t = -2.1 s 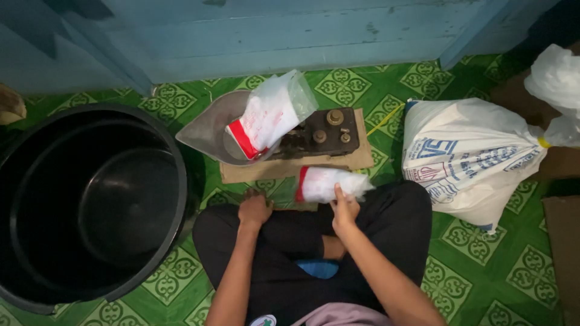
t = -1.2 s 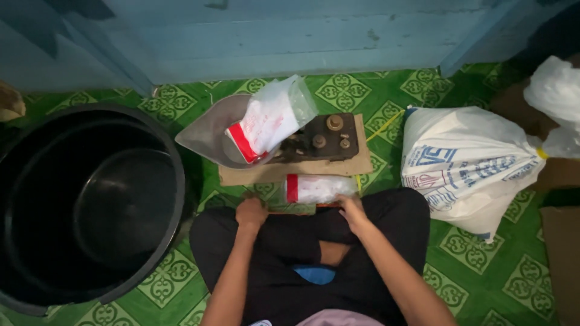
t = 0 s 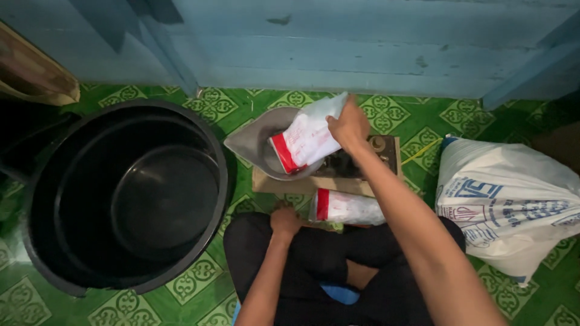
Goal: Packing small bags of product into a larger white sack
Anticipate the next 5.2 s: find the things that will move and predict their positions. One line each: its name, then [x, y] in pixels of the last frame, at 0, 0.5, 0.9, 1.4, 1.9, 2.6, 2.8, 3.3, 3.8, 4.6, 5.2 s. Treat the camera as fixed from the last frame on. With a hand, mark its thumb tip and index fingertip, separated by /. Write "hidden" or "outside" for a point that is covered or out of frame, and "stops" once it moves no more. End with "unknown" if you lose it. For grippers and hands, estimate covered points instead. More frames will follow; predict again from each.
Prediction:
red and white BAWANG pack of plastic bags: [308, 136] [307, 111] [383, 167] [380, 225] [434, 266] [403, 238] [357, 216] [337, 214] [344, 212] [343, 211] [339, 209]
red and white pack of plastic bags: hidden hidden hidden hidden [363, 211] [340, 210] hidden hidden hidden hidden hidden
left hand: [300, 215]/[292, 221] [300, 217]/[292, 219] [308, 218]/[306, 213] [375, 243]/[362, 205] [339, 220]/[340, 202] [330, 209]/[323, 196] [313, 187]/[321, 198] [306, 197]/[301, 197] [323, 205]/[312, 201] stops
right hand: [328, 118]/[351, 99] [319, 105]/[323, 77] [413, 168]/[419, 138] [401, 231]/[413, 213] [458, 260]/[463, 261] [416, 230]/[415, 221] [385, 201]/[386, 201] [370, 209]/[377, 204] [375, 227]/[380, 217] [300, 143]/[302, 139] [302, 153]/[303, 150]

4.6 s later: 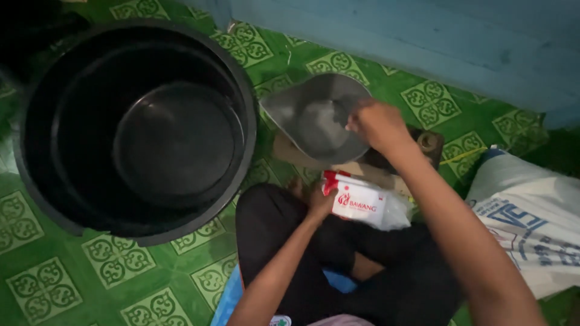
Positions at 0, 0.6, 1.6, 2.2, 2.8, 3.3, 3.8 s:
left hand: [337, 189]/[327, 184] [343, 189]/[333, 182] [340, 190]/[329, 183] [341, 189]/[331, 181] [332, 187]/[323, 182] [324, 185]/[312, 177] [319, 184]/[308, 174]
right hand: [349, 126]/[351, 121] [339, 133]/[342, 130] [335, 138]/[341, 132] [347, 106]/[348, 103] [421, 209]/[415, 211] [420, 255]/[415, 257] [441, 253]/[437, 258]

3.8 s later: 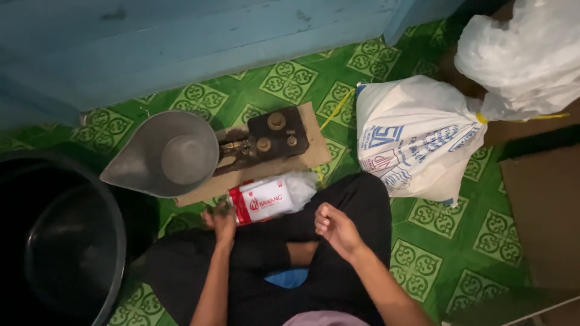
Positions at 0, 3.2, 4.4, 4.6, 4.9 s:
right hand: [323, 208]/[323, 214] outside [328, 106]/[337, 104] [325, 102]/[331, 96] [312, 104]/[315, 97]

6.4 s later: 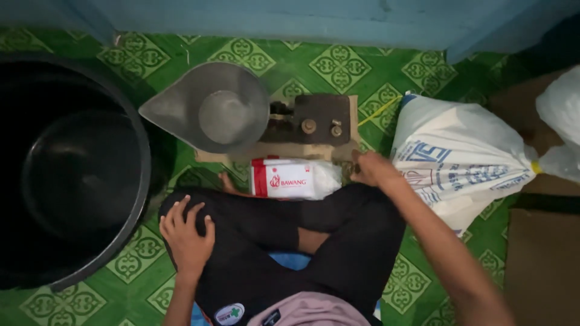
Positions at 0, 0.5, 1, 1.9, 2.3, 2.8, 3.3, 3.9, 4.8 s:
red and white BAWANG pack of plastic bags: [293, 179] [293, 179] [291, 179] [240, 177] stops
small brass scale weight: [336, 130] [336, 130] [336, 130] [336, 130] [336, 130] [336, 130] [338, 128] [329, 156] [332, 167]
left hand: [207, 218]/[203, 206] [206, 219]/[202, 208] [206, 221]/[201, 208] [229, 227]/[225, 211] [261, 227]/[250, 213] [290, 227]/[278, 220] [293, 225]/[289, 221] stops
right hand: [353, 175]/[357, 163] [351, 177]/[356, 165] [314, 176]/[332, 170] [282, 199]/[297, 184] [288, 217]/[297, 211] [300, 205]/[303, 203] [335, 134]/[344, 117] [337, 162]/[338, 158] [335, 182]/[333, 181]

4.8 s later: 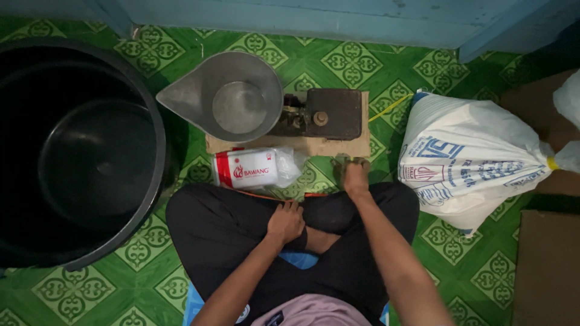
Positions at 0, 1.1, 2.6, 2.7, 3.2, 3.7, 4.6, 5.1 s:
medium brass scale weight: [320, 118] [318, 119] [320, 175] stops
left hand: [302, 218]/[298, 214] [301, 218]/[298, 212] [301, 153]/[299, 120] [300, 147]/[294, 113] [291, 148]/[288, 115] [282, 140]/[286, 108] [292, 223]/[284, 218] [294, 219]/[284, 217]
right hand: [346, 176]/[344, 176] [315, 116]/[321, 113] [313, 200]/[322, 195] [314, 199]/[322, 195] [314, 198]/[321, 195] [318, 194]/[321, 192] [310, 142]/[317, 121] [297, 142]/[311, 116]

